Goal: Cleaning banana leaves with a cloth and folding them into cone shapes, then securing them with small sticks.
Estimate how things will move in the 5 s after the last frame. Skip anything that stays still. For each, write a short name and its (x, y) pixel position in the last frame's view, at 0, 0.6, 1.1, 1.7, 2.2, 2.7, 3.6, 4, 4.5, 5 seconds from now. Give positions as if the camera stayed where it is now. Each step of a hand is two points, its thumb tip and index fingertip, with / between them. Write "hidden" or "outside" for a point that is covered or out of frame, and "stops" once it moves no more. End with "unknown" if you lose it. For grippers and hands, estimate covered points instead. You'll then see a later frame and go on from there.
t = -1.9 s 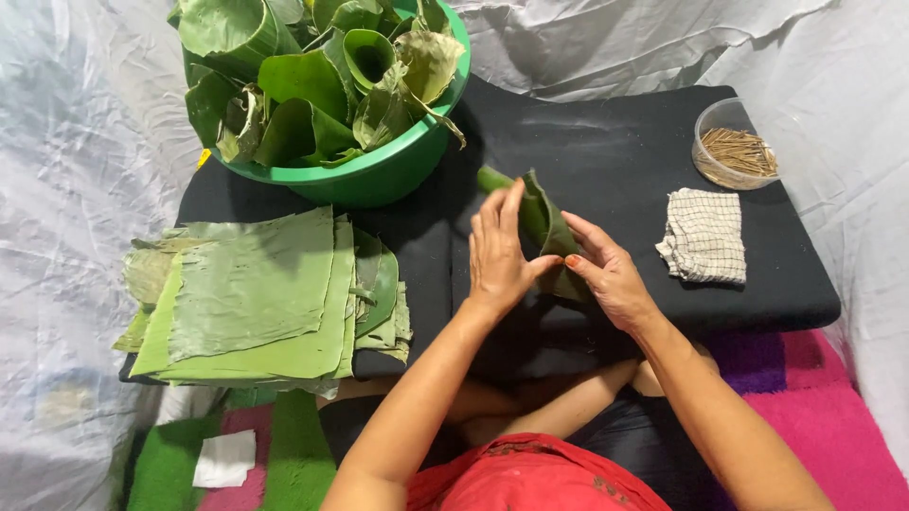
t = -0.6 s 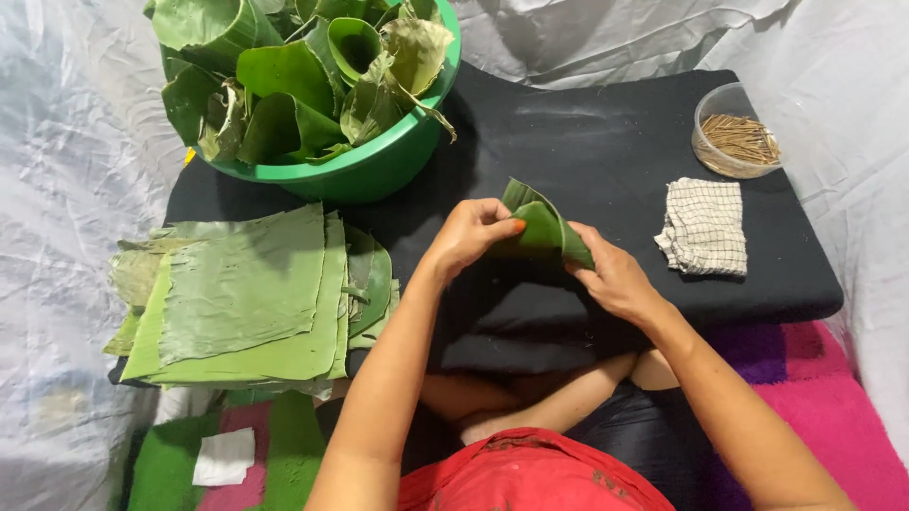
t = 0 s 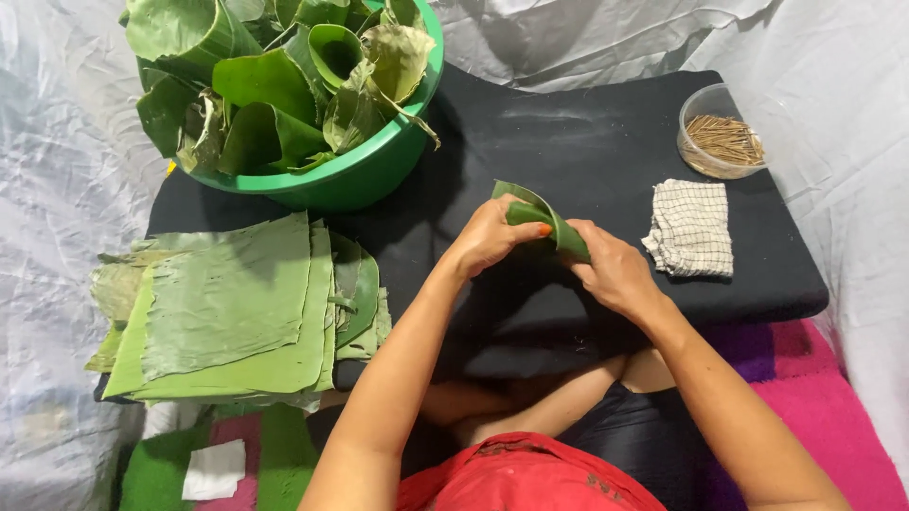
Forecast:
rolled banana leaf cone: (543, 224) (575, 213) (595, 192) (639, 141) (630, 140) (627, 139) (624, 141) (627, 150) (621, 155) (591, 165)
left hand: (552, 235)/(539, 218) (588, 216)/(577, 206) (609, 205)/(592, 192) (660, 148)/(638, 137) (646, 147)/(621, 141) (640, 148)/(617, 142) (639, 148)/(617, 143) (632, 153)/(616, 150) (630, 161)/(616, 156) (595, 174)/(584, 157)
right hand: (574, 263)/(565, 225) (619, 243)/(601, 195) (639, 209)/(644, 183) (715, 132)/(720, 115) (705, 155)/(700, 151) (702, 149)/(698, 148) (674, 158)/(657, 149) (666, 160)/(657, 152) (652, 164)/(655, 155) (643, 163)/(645, 133)

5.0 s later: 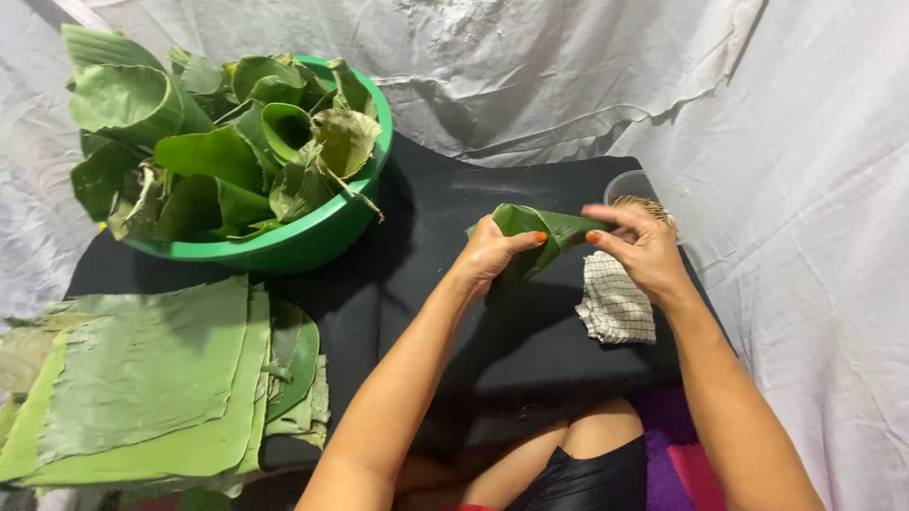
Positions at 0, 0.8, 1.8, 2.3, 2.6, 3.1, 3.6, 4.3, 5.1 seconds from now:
rolled banana leaf cone: (540, 234) (480, 292) (436, 305) (327, 275) (297, 230) (185, 108) (256, 142) (272, 139) (347, 121)
left hand: (543, 242)/(533, 226) (446, 297)/(430, 234) (421, 331)/(373, 240) (308, 234)/(251, 160) (313, 154)/(325, 84) (362, 131)/(394, 101) (268, 126)/(240, 27) (214, 183)/(170, 140) (241, 198)/(245, 195)
right hand: (586, 235)/(587, 208) (567, 282)/(567, 275) (535, 295)/(529, 284) (444, 258)/(446, 235) (370, 250)/(356, 208) (326, 184)/(328, 172) (319, 186)/(316, 146) (311, 193)/(327, 161) (338, 158)/(359, 154)

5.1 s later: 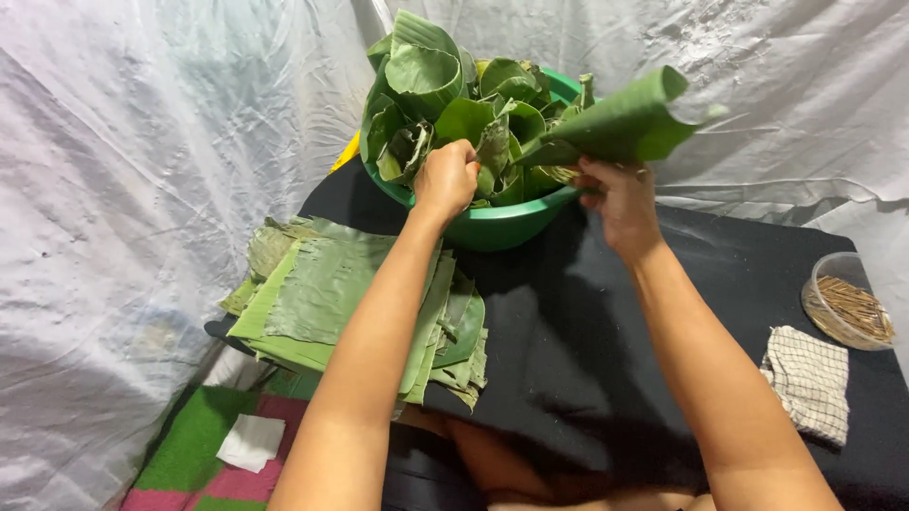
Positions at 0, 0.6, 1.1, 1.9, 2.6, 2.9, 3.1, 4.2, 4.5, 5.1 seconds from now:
rolled banana leaf cone: (625, 125) (540, 179) (530, 160) (390, 120) stops
square banana leaf sheet: (330, 284) (330, 284) (330, 284) (330, 284) (330, 284) (330, 284) (330, 284) (330, 284) (330, 284) (305, 308)
left hand: (475, 168)/(476, 166) (456, 184)/(457, 181) (515, 183)/(471, 163) (424, 194)/(390, 165) (350, 136)/(336, 134) (414, 177)/(359, 186) (457, 202)/(385, 190) (384, 172)/(374, 144) (365, 189)/(367, 174) (329, 293)/(303, 254)
right hand: (578, 155)/(591, 156) (551, 194)/(575, 177) (575, 185)/(580, 152) (567, 187)/(571, 169) (535, 227)/(534, 229) (544, 180)/(574, 138) (553, 172)/(575, 162) (543, 191)/(558, 186) (556, 189)/(569, 192) (429, 288)/(424, 271)

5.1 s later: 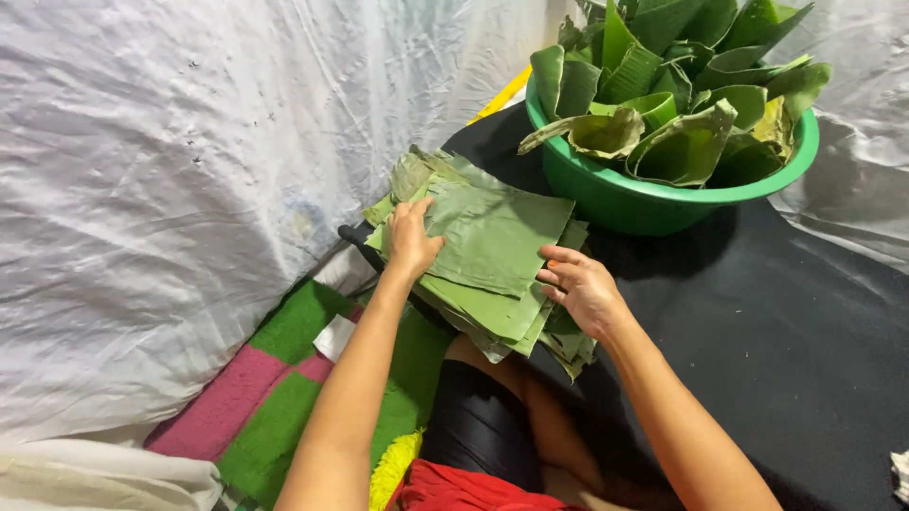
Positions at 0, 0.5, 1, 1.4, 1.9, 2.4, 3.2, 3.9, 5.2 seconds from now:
square banana leaf sheet: (491, 236) (581, 283) (775, 337) (895, 395) outside outside outside outside outside
white checkered cloth: (900, 476) (900, 476) (900, 476) (900, 476) (900, 476) outside (850, 413) (820, 383) (865, 378)
left hand: (444, 246)/(431, 202) (490, 259)/(483, 209) (591, 308)/(620, 266) (704, 356)/(740, 310) (726, 362)/(742, 347) (721, 362)/(743, 347) (716, 382)/(723, 343) stops
right hand: (550, 266)/(546, 249) (618, 323)/(616, 293) (734, 393)/(743, 363) (861, 458)/(881, 433) outside outside (860, 470)/(830, 427) (843, 434)/(798, 398) (861, 427)/(835, 384)

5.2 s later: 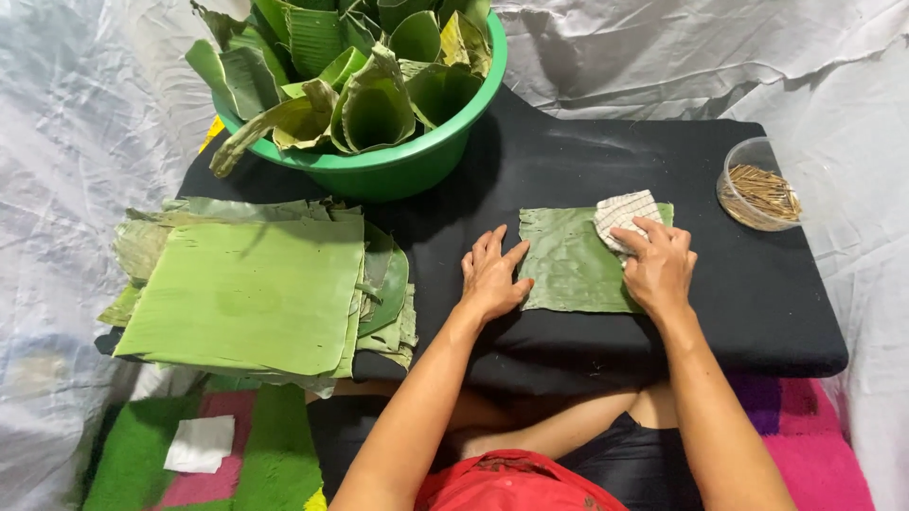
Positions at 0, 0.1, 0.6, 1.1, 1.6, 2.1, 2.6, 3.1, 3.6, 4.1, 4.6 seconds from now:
white checkered cloth: (626, 221) (599, 227) (635, 242) (607, 268) (607, 268) (632, 241) (561, 235) (603, 253) (629, 243) (551, 234) (569, 248)
left hand: (530, 284)/(524, 246) (530, 284)/(524, 246) (531, 284)/(526, 245) (529, 286)/(524, 249) (526, 286)/(524, 247) (639, 273)/(654, 266) (557, 269)/(582, 258) (597, 284)/(620, 277) (635, 273)/(651, 263) (554, 266)/(571, 255) (570, 281)/(583, 275)
right hand: (640, 261)/(612, 236) (619, 270)/(590, 246) (645, 285)/(620, 256) (681, 237)/(681, 211) (672, 230)/(674, 205) (661, 233)/(669, 204) (668, 236)/(669, 208) (667, 237)/(668, 210) stops

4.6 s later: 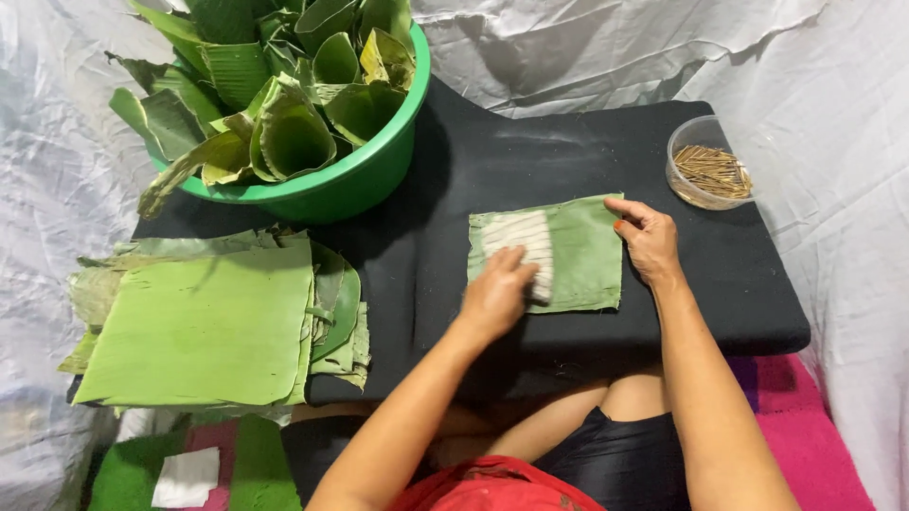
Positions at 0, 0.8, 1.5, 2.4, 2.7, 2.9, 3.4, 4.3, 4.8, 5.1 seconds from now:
square banana leaf sheet: (551, 254) (547, 255) (547, 255) (544, 256) (549, 255) (544, 256) (554, 253) (523, 252) (515, 232) (522, 257)
white checkered cloth: (518, 247) (490, 236) (490, 245) (497, 248) (519, 257) (519, 257) (519, 257) (519, 257) (519, 257) (640, 232)
left hand: (521, 281)/(534, 272) (495, 266)/(508, 258) (498, 273)/(505, 270) (498, 276)/(514, 270) (497, 274)/(503, 245) (460, 269)/(457, 246) (477, 258)/(478, 255) (456, 267)/(456, 243) (436, 250)/(449, 238) (435, 262)/(458, 242)
right hand: (612, 225)/(605, 198) (611, 226)/(603, 198) (610, 227)/(601, 201) (606, 228)/(593, 203) (604, 228)/(590, 208) (605, 228)/(590, 208) (567, 228)/(567, 211) (589, 214)/(606, 184) (643, 253)/(627, 245) (617, 259)/(639, 220)

